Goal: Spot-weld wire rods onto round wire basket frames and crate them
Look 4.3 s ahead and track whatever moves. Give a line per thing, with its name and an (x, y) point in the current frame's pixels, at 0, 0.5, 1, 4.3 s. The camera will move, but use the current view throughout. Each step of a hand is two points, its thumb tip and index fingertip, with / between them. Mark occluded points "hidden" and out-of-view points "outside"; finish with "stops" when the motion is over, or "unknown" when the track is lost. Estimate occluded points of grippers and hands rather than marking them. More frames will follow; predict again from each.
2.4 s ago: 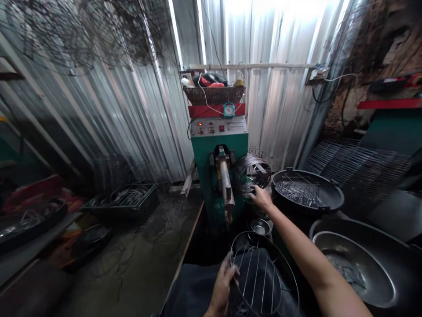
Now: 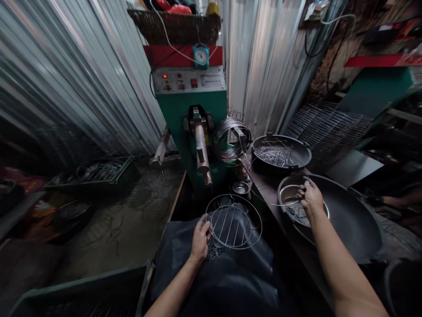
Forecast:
round wire basket frame: (233, 223) (238, 222) (236, 224) (188, 206)
steel wire ring: (290, 194) (284, 163) (237, 218) (188, 201)
left hand: (210, 221)/(208, 214) (214, 215)/(213, 209) (200, 214)/(212, 213) (179, 210)/(183, 209)
right hand: (304, 177)/(303, 177) (293, 175)/(294, 180) (257, 199)/(255, 196) (188, 205)/(186, 204)

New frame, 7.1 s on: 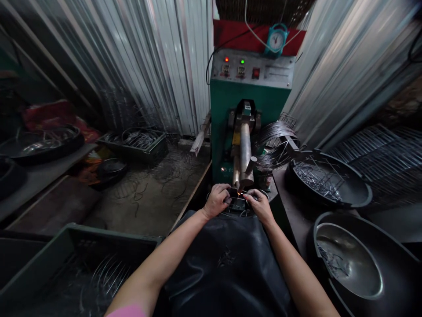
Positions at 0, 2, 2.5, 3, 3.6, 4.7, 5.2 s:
dark metal hand tool: hidden hidden hidden (270, 204) (255, 197) (275, 210) (284, 227)
left hand: (229, 198)/(228, 199) (243, 219)/(229, 207) (250, 209)/(236, 203) unknown

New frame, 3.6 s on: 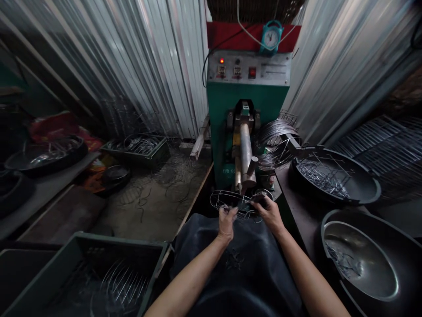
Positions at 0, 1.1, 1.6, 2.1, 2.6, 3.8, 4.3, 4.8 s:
dark metal hand tool: (258, 198) (280, 210) (289, 228) (287, 244) (283, 221) (257, 201) (258, 197) (258, 193)
left hand: (235, 208)/(228, 209) (245, 209)/(227, 203) (244, 211)/(231, 203) (233, 211)/(225, 207) (235, 210)/(227, 206) (230, 207)/(230, 209) stops
right hand: (251, 202)/(252, 200) (279, 211)/(274, 209) (286, 232)/(287, 225) (284, 247)/(281, 244) (276, 226)/(275, 220) (250, 204)/(252, 199) (251, 200)/(254, 198) (255, 196)/(257, 194)

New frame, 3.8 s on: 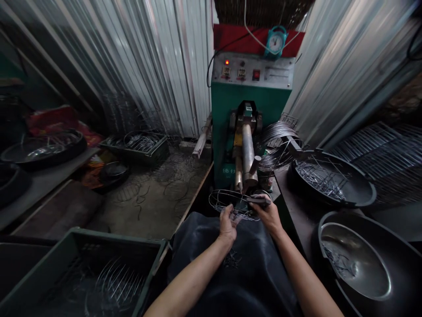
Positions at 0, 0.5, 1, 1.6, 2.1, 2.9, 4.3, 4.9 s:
steel wire ring: (236, 201) (238, 200) (238, 199) (243, 201) (239, 202) (238, 199) (239, 200) (244, 202)
dark metal hand tool: (258, 200) (259, 196) (259, 192) (281, 207) (258, 202) (255, 194) (281, 200) (273, 211)
left hand: (231, 205)/(230, 207) (233, 204)/(232, 207) (232, 204)/(233, 206) (243, 208)/(242, 210) (232, 205)/(235, 209) (230, 200)/(234, 206) (242, 214)/(233, 210) (257, 218)/(244, 212)
right hand: (251, 202)/(253, 198) (252, 199)/(255, 196) (256, 195)/(257, 193) (273, 208)/(274, 204) (253, 206)/(254, 202) (249, 197)/(252, 195) (275, 199)/(275, 194) (267, 213)/(267, 208)

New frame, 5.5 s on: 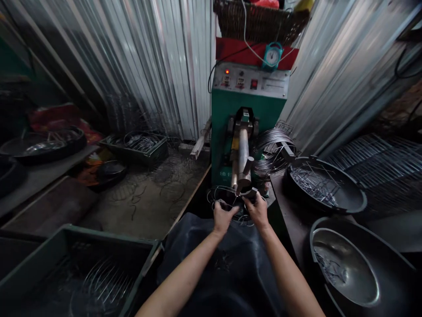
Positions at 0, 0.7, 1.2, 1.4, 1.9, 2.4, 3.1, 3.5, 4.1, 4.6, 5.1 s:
round wire basket frame: (232, 204) (230, 207) (226, 208) (226, 210) (227, 207) (229, 204) (232, 206) (232, 208) (233, 205) (234, 207) (240, 212)
steel wire ring: (232, 199) (230, 203) (226, 204) (226, 205) (228, 202) (229, 200) (233, 201) (233, 203) (233, 201) (235, 203) (241, 208)
dark metal hand tool: (249, 194) (264, 205) (253, 205) (251, 205) (247, 199) (251, 195) (268, 213) (256, 203) (254, 193) (272, 209) (269, 207)
left hand: (237, 206)/(226, 204) (226, 207)/(216, 208) (215, 207)/(210, 210) (217, 208)/(211, 211) (218, 206)/(213, 209) (218, 202)/(215, 206) (239, 209)/(221, 204) (229, 207)/(222, 207) (224, 201)/(224, 206) (239, 207)/(229, 206) (229, 208)/(229, 215)
right hand: (243, 196)/(245, 194) (257, 207)/(258, 202) (245, 206)/(246, 201) (243, 207)/(244, 204) (240, 202)/(241, 199) (244, 199)/(246, 197) (260, 211)/(260, 209) (247, 205)/(248, 202) (249, 195)/(250, 193) (264, 209)/(263, 205) (260, 212)/(259, 207)

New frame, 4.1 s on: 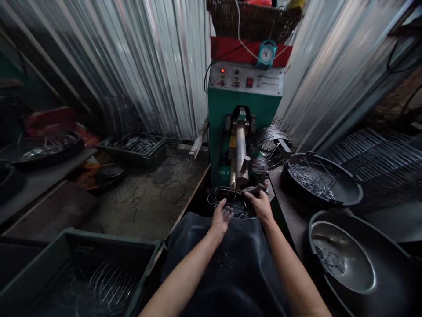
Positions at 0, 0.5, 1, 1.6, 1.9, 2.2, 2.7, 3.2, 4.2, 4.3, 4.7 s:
round wire basket frame: (233, 203) (235, 204) (241, 208) (236, 209) (233, 205) (231, 204) (232, 203) (235, 203) (238, 205) stops
steel wire ring: (233, 198) (236, 200) (242, 205) (238, 206) (234, 202) (232, 200) (232, 198) (235, 199) (239, 200) stops
dark metal hand tool: (254, 189) (272, 204) (269, 203) (254, 197) (254, 200) (248, 198) (252, 196) (250, 192) (272, 211) stops
left hand: (225, 199)/(225, 204) (240, 204)/(230, 204) (230, 205)/(230, 212) (223, 204)/(225, 214) (224, 203)/(224, 209) (225, 202)/(224, 207) (224, 200)/(224, 205) (225, 197)/(226, 205) (243, 212)/(230, 205) stops
right hand: (249, 192)/(250, 190) (264, 204)/(263, 201) (260, 207)/(259, 203) (247, 206)/(248, 202) (248, 203)/(248, 201) (242, 200)/(244, 199) (244, 198)/(246, 197) (243, 194)/(246, 193) (265, 210)/(266, 208) stops

